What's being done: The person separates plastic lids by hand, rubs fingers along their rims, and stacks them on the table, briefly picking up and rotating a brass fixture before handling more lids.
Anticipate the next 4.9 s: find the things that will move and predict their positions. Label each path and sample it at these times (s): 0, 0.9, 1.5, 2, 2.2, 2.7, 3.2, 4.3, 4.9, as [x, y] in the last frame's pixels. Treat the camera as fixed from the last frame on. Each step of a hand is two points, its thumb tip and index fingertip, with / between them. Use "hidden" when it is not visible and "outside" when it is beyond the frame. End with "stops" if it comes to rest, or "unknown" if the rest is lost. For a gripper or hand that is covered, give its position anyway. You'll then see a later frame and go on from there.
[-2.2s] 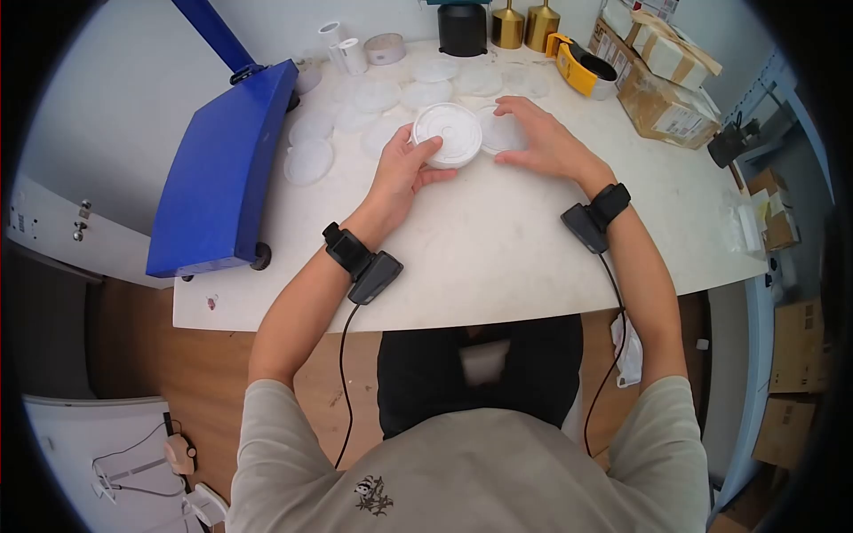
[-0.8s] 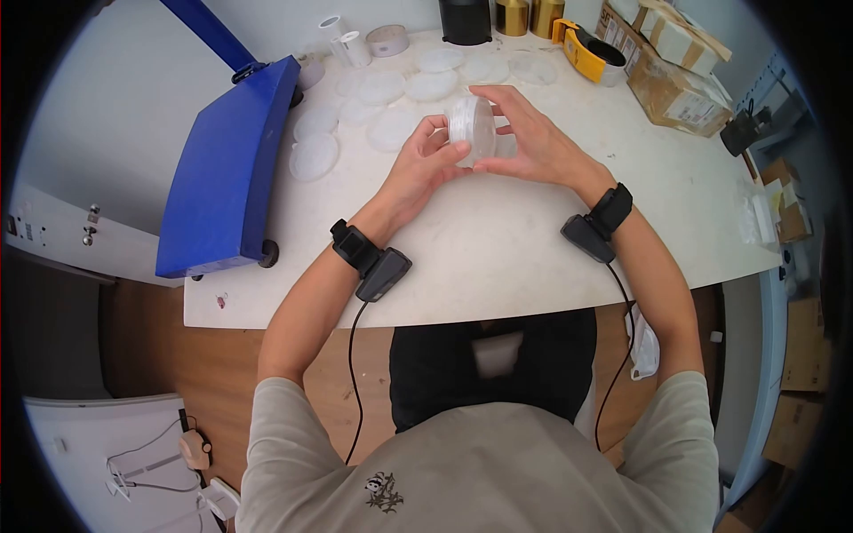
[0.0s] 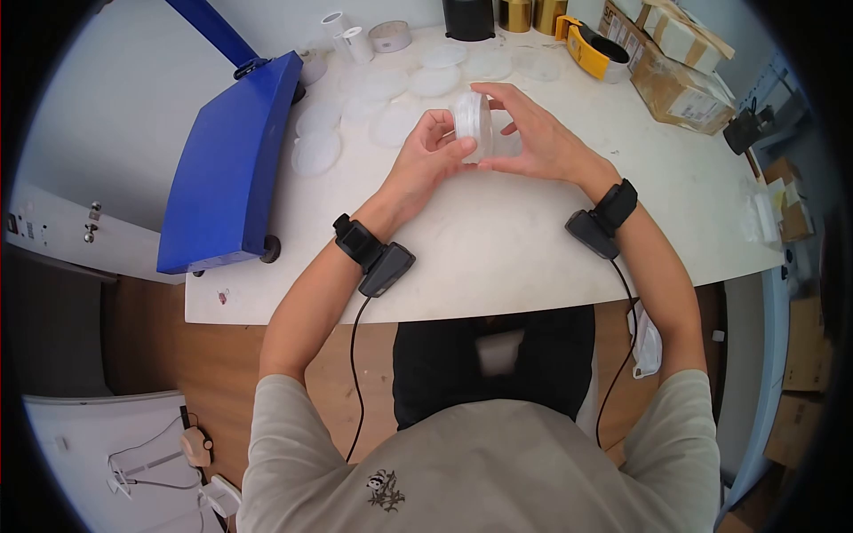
left hand: [474, 139]/[463, 122] [476, 144]/[467, 119] [474, 142]/[466, 117] [476, 144]/[470, 116] [476, 141]/[470, 117] [472, 142]/[454, 104] [472, 141]/[455, 103] [465, 140]/[463, 139] [459, 135]/[465, 136]
right hand: [484, 165]/[475, 91] [487, 162]/[471, 89] [485, 159]/[472, 86] [490, 148]/[479, 76] [488, 149]/[477, 78] [483, 162]/[470, 92] [485, 160]/[470, 91] [484, 159]/[469, 94] [492, 157]/[475, 91]

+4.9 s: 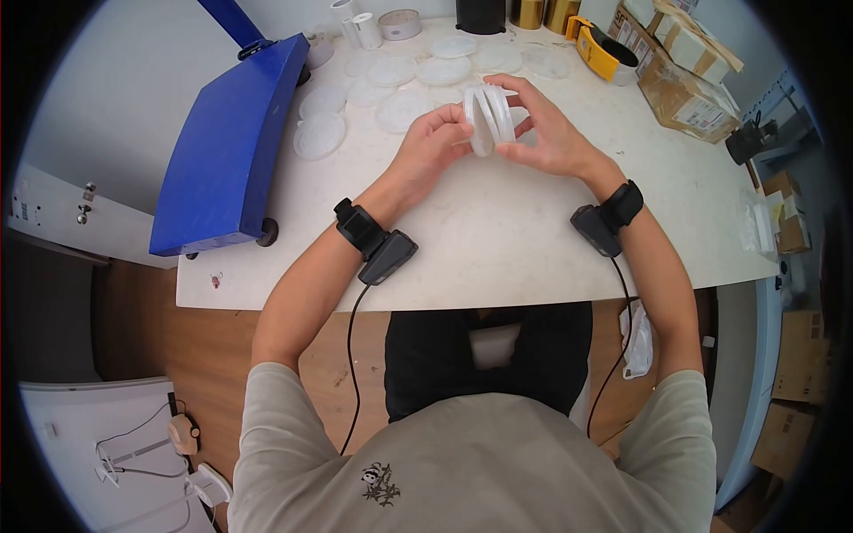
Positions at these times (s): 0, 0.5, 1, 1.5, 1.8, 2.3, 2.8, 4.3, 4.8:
stack of translucent plastic lids: [488, 119] [484, 118] [484, 121] [484, 119] [481, 118] [472, 123] [472, 124] [473, 134] [474, 131]
translucent plastic lid: hidden hidden hidden hidden hidden hidden hidden [538, 136] [514, 113]
left hand: [470, 123]/[476, 125] [470, 125]/[474, 123] [473, 132]/[468, 133] [476, 133]/[470, 133] [482, 134]/[477, 128] [487, 135]/[472, 95] [459, 137]/[467, 95] [458, 108]/[462, 103] [468, 116]/[469, 101]
right hand: [501, 148]/[489, 82] [491, 152]/[485, 83] [494, 158]/[484, 86] [492, 160]/[482, 79] [488, 161]/[480, 76] [482, 166]/[475, 83] [501, 113]/[490, 94] [554, 114]/[560, 113] [542, 82]/[534, 63]

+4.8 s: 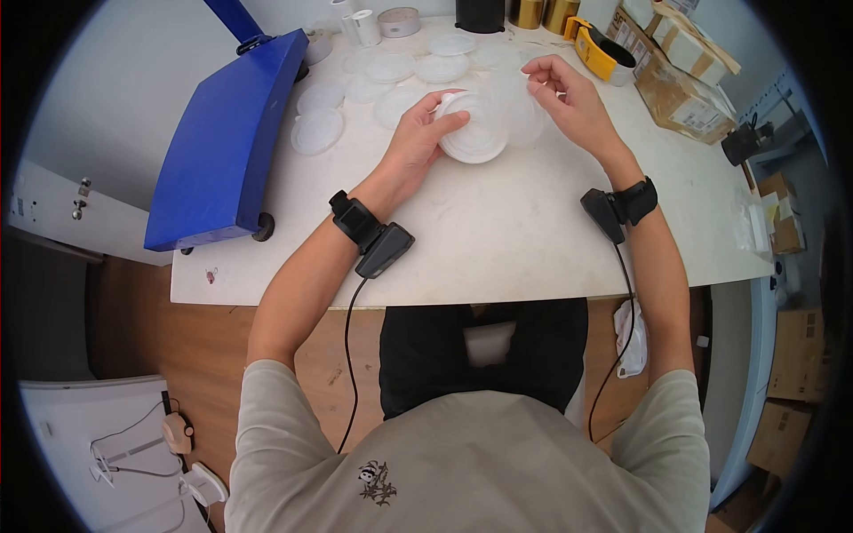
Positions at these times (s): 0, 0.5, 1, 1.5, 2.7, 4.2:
stack of translucent plastic lids: [472, 128] [471, 128] [466, 131] [466, 133] [476, 137] [498, 136]
translucent plastic lid: [512, 111] [474, 124] [468, 130] [467, 132] hidden hidden
left hand: [466, 113]/[468, 98] [445, 96]/[461, 98] [430, 89]/[456, 98] [431, 91]/[457, 100] [470, 108]/[473, 104] [487, 122]/[489, 117]
right hand: [541, 81]/[533, 62] [507, 115]/[505, 112] [502, 134]/[514, 135] [502, 136]/[516, 136] [499, 135]/[499, 134] [504, 112]/[493, 107]

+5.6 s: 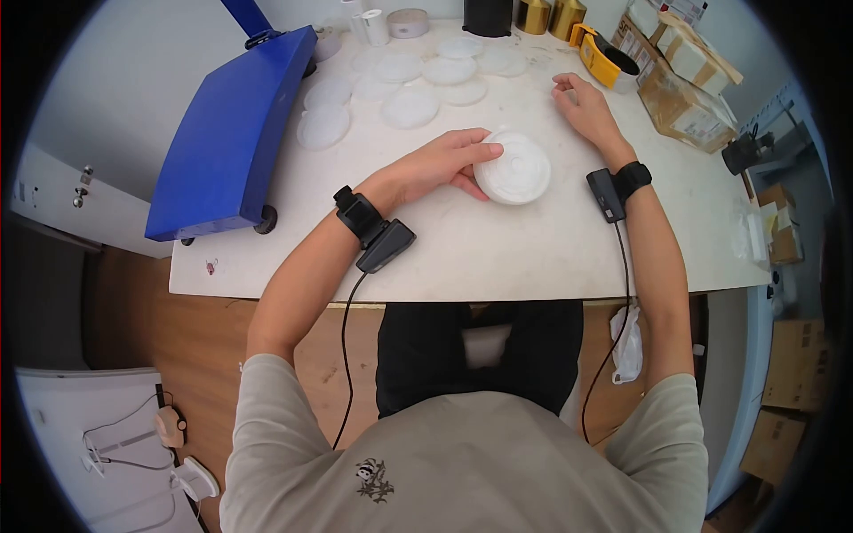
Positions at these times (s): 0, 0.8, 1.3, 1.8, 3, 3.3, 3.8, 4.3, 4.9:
stack of translucent plastic lids: [512, 168] [471, 111] [458, 100] [459, 102] [483, 121] [484, 121] [484, 120] [484, 120] [492, 127]
translucent plastic lid: [548, 72] [539, 94] [526, 105] [512, 112] [490, 120] [491, 120] hidden hidden hidden
left hand: [503, 147]/[509, 155] [460, 105]/[467, 102] [446, 100]/[452, 92] [450, 98]/[455, 92] [450, 94]/[477, 104] [449, 94]/[476, 104] [476, 112]/[479, 108] [476, 110]/[479, 107] [478, 111]/[488, 117]
right hand: [554, 94]/[557, 81] [547, 101]/[544, 73] [533, 111]/[533, 84] [520, 114]/[519, 104] [509, 114]/[510, 108] [509, 115]/[512, 108] [511, 111]/[512, 108] [512, 112]/[520, 108] [506, 113]/[507, 117]

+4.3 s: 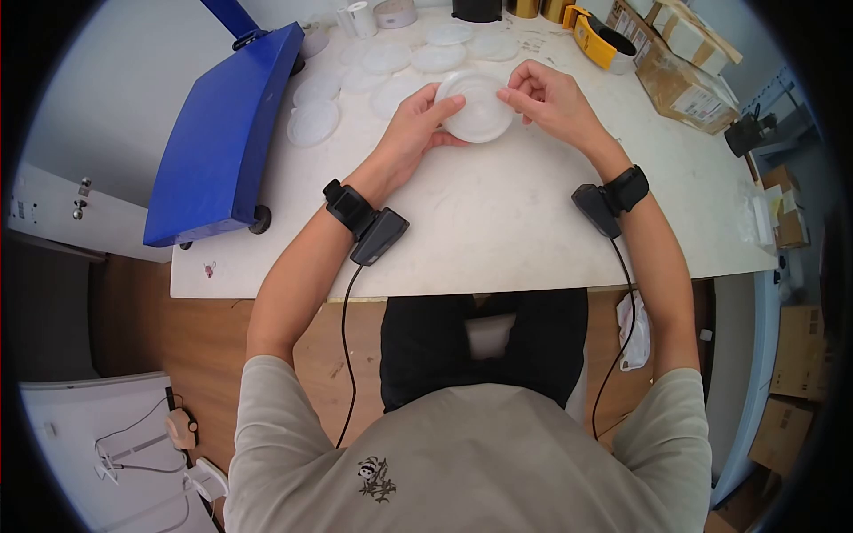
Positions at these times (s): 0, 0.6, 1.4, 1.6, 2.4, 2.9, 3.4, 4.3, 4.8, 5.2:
stack of translucent plastic lids: [475, 107] [483, 113] [484, 117] [490, 124] [499, 191] stops
translucent plastic lid: [396, 97] [396, 97] [396, 97] [396, 97] [396, 97] [436, 126] [441, 126] [430, 91] stops
translucent plastic lid: hidden hidden hidden hidden [456, 78] [490, 106] [493, 106] [507, 79] [499, 88] [495, 78]
left hand: [464, 96]/[469, 93] [466, 98]/[478, 103] [468, 101]/[478, 110] [452, 85]/[470, 101] [393, 76]/[397, 72] [414, 91]/[416, 85] [450, 147]/[443, 111] [406, 70]/[432, 76] [418, 79]/[428, 71] [416, 85]/[421, 72]
right hand: [503, 97]/[512, 92] [496, 97]/[499, 102] [497, 109]/[485, 91] [500, 114]/[487, 102] [493, 110]/[479, 94] [505, 102]/[505, 97] [512, 98]/[518, 85] [518, 87]/[515, 45] [520, 95]/[509, 70] [514, 79]/[511, 51]

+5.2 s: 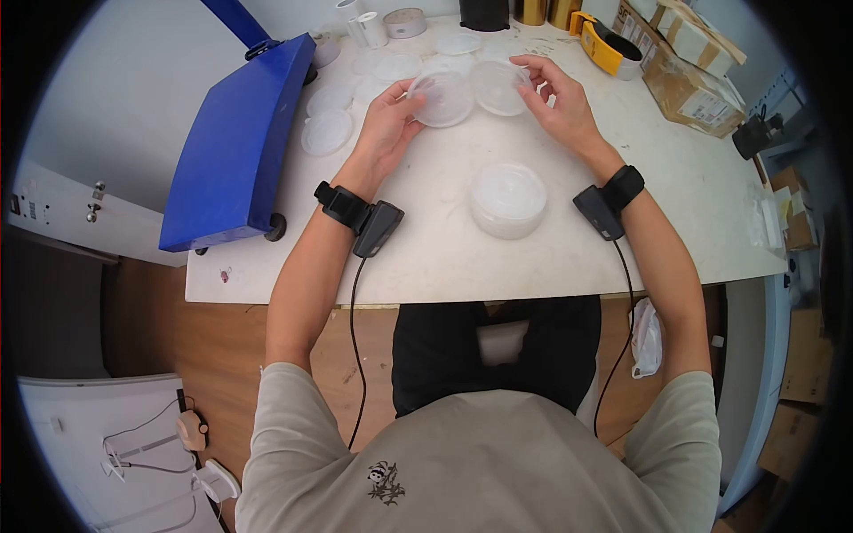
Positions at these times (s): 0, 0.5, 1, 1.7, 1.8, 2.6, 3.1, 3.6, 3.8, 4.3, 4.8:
translucent plastic lid: [441, 99] [452, 101] [471, 107] [480, 116] [482, 117] [478, 106] [479, 100] [492, 94] stops
translucent plastic lid: [501, 88] [495, 101] [482, 108] [483, 113] [483, 114] [479, 104] [479, 100] [492, 94] stops
translucent plastic lid: [327, 132] [327, 132] [327, 132] [327, 132] [327, 132] [327, 132] [327, 132] [327, 132] [328, 128] [390, 94] [414, 86]
left hand: [425, 95]/[429, 82] [432, 103]/[434, 89] [444, 98]/[459, 94] [457, 103]/[467, 100] [459, 106]/[467, 101] [454, 100]/[458, 98] [441, 96]/[445, 92] [374, 118]/[351, 93] [367, 119]/[347, 98] [407, 131]/[386, 89] [433, 99]/[404, 54]
right hand: [520, 88]/[516, 60] [511, 96]/[502, 69] [506, 99]/[505, 82] [503, 100]/[504, 87] [503, 99]/[504, 85] [503, 101]/[502, 100] [502, 100]/[504, 102] [509, 96]/[513, 100] stops

